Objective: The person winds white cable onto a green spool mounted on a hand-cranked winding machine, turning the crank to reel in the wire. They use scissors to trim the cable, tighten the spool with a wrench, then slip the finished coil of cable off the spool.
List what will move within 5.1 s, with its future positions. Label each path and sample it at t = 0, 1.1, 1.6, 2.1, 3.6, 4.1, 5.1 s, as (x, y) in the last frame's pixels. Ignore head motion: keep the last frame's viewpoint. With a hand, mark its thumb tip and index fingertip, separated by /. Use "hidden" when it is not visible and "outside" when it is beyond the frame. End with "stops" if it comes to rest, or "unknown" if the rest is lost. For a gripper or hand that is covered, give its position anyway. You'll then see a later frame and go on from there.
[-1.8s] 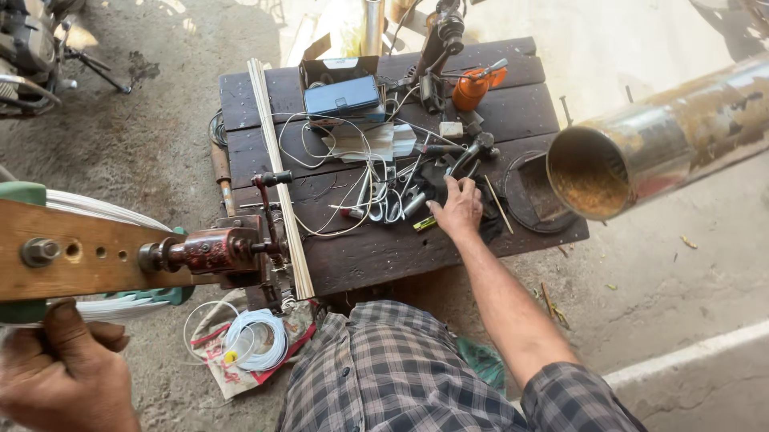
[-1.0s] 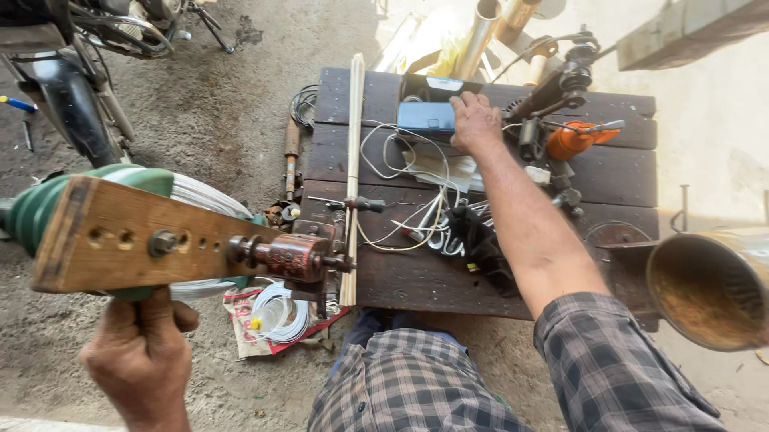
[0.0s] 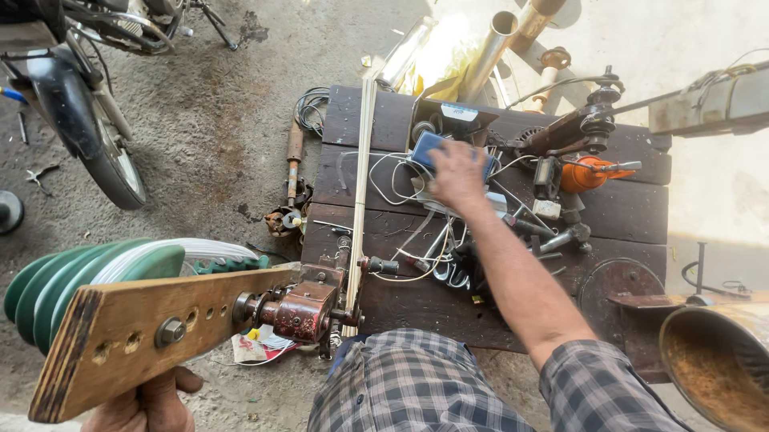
green stepped spool on wooden arm: (138, 312) (145, 302) (151, 292) (130, 307) (153, 270) (145, 269) (157, 268)
winder crank handle: (380, 265) (377, 268) (376, 262) (362, 280) (376, 253) stops
short piece of white wire: hidden (308, 212) (373, 181) (202, 424) (279, 306) (221, 361) (203, 341)
left hand: (161, 361)/(152, 338) (168, 356)/(183, 351) (180, 349)/(196, 341) outside/(179, 329) (199, 356)/(191, 301) (203, 355)/(193, 300) (162, 341)/(202, 338)
right hand: (428, 185)/(431, 152) (320, 233)/(315, 230) (369, 210)/(367, 188) (342, 422)/(328, 413) (462, 298)/(463, 285) (262, 404)/(215, 388) (239, 387)/(230, 368)

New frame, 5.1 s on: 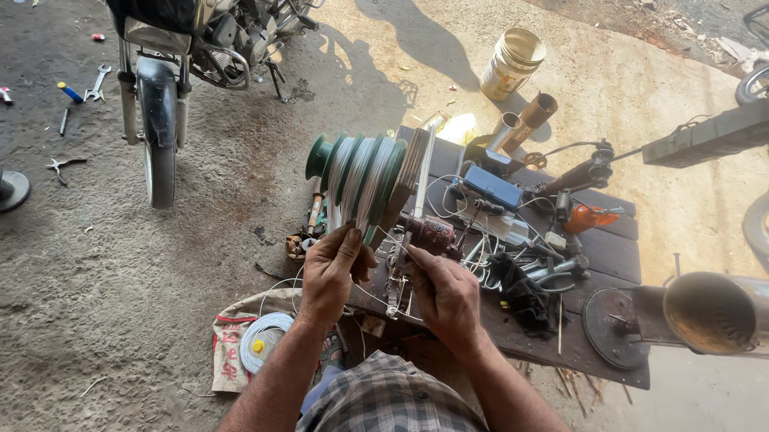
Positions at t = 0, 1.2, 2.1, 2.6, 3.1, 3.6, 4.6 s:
short piece of white wire: (387, 234) (394, 235) (383, 230) (380, 228) (379, 236) (361, 259) (362, 242)
left hand: (353, 233)/(369, 243) (357, 249)/(357, 235) (362, 245)/(357, 237) (357, 242)/(358, 234) (364, 247)/(355, 243) (358, 240)/(350, 241) (351, 260)/(360, 237)
right hand: (414, 265)/(413, 248) (410, 269)/(405, 236) (403, 267)/(391, 245) (402, 266)/(390, 248) (400, 275)/(387, 258) (367, 312)/(358, 294) (364, 256)/(370, 233)

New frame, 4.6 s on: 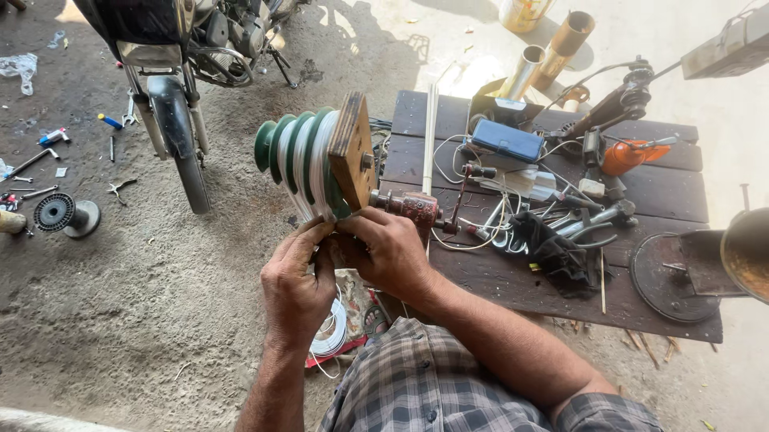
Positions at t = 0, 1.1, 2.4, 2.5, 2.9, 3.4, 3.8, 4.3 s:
large metal scissors: (502, 230) (502, 230) (502, 230) (502, 230) (502, 230) (502, 230) (503, 227) (533, 246)
short piece of white wire: (330, 228) (319, 236) (266, 202) (284, 215) (294, 230) (303, 222) (278, 222) (267, 224)
left hand: (324, 248)/(327, 223) (306, 216)/(306, 221) (320, 235)/(307, 243) (313, 241)/(290, 249) (306, 244)/(282, 255) (323, 235)/(309, 235) (317, 236)/(305, 238) (321, 247)/(306, 241)
right hand: (334, 242)/(335, 218) (337, 235)/(345, 228) (502, 244)/(506, 243) (507, 235)/(513, 232) (501, 234)/(520, 222) (499, 240)/(520, 227) (498, 234)/(522, 233) (530, 238)/(526, 246)

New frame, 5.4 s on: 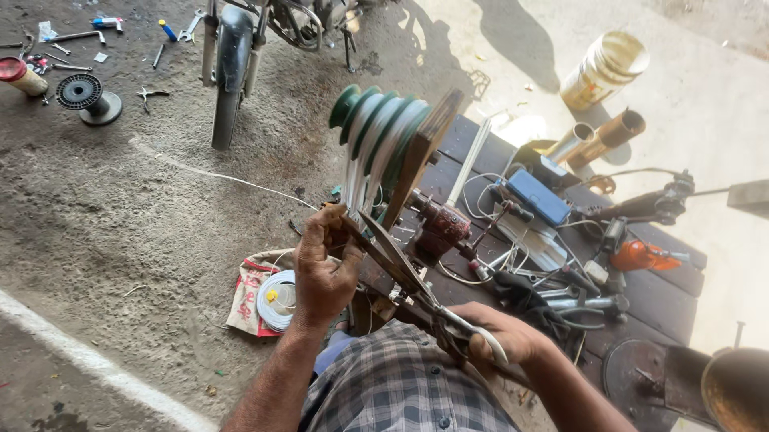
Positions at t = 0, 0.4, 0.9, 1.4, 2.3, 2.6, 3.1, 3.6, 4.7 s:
large metal scissors: (418, 290) (407, 248) (397, 244) (396, 245) (432, 291) (409, 264) (404, 240) (408, 250) (503, 314)
short piece of white wire: (246, 182) (228, 171) (229, 184) (227, 169) (233, 202) (227, 216) (238, 207) (263, 206) (377, 321)
left hand: (357, 240)/(345, 207) (360, 227)/(342, 200) (364, 219)/(361, 209) (364, 215)/(361, 210) (342, 228)/(338, 220) (358, 235)/(342, 218) (363, 230)/(356, 218) (335, 217)/(335, 218) (315, 298)/(326, 296)
right hand: (479, 347)/(445, 345) (465, 283)/(432, 306) (448, 282)/(414, 294) (409, 297)/(411, 294) (477, 352)/(467, 339) (448, 316)/(447, 308) (437, 286)/(427, 276) (427, 294)/(434, 295) (471, 341)/(469, 321)

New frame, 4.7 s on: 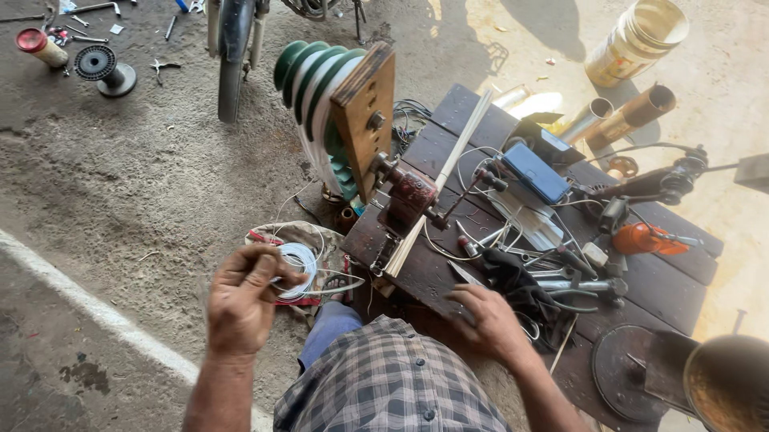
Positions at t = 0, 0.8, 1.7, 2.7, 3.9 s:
green stepped spool on wooden arm: (336, 108) (364, 118) (369, 122) (369, 119) (364, 118)
short piece of white wire: (330, 282) (302, 265) (285, 223) (283, 210) (296, 208)
left hand: (267, 256)/(278, 254) (293, 223)/(302, 218) (317, 158)/(334, 158) (318, 166)/(342, 161) (314, 168)/(333, 161)
right hand: (442, 312)/(443, 292) (308, 290)/(316, 291) (301, 252)/(301, 267) (271, 236)/(271, 257) (287, 227)/(291, 237)

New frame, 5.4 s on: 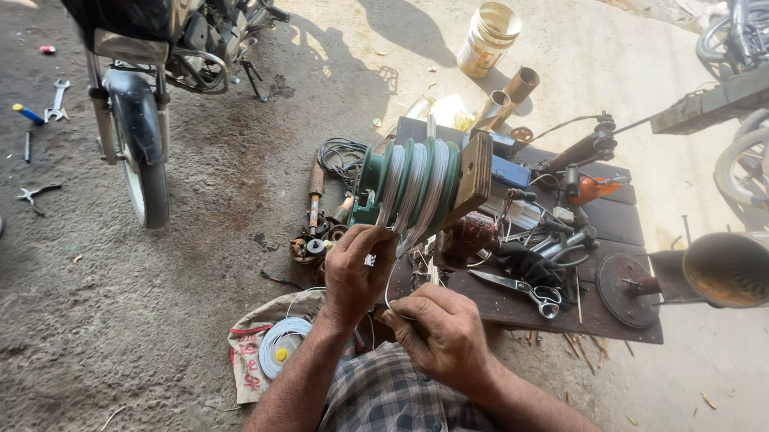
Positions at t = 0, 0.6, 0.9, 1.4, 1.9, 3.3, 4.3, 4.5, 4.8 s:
green stepped spool on wooden arm: (423, 182) (426, 170) (453, 147) (426, 149) (430, 145) (428, 161) (419, 179) (414, 184) (409, 189)
short piece of white wire: (388, 286) hidden hidden hidden (361, 223) hidden hidden hidden hidden
left hand: (395, 239)/(391, 232) (403, 237)/(394, 226) (409, 233)/(385, 224) (392, 228)/(371, 216) (390, 216)/(337, 203) (402, 227)/(397, 229) (381, 225)/(382, 218) (383, 227)/(375, 227) (388, 235)/(388, 239)
right hand: (386, 317)/(395, 307) (388, 247)/(391, 247) (350, 219)/(352, 212) (337, 245)/(341, 246) (326, 206)/(328, 201) (327, 176)/(329, 168) (413, 347)/(411, 334) (400, 356)/(388, 337) (404, 354)/(395, 340)

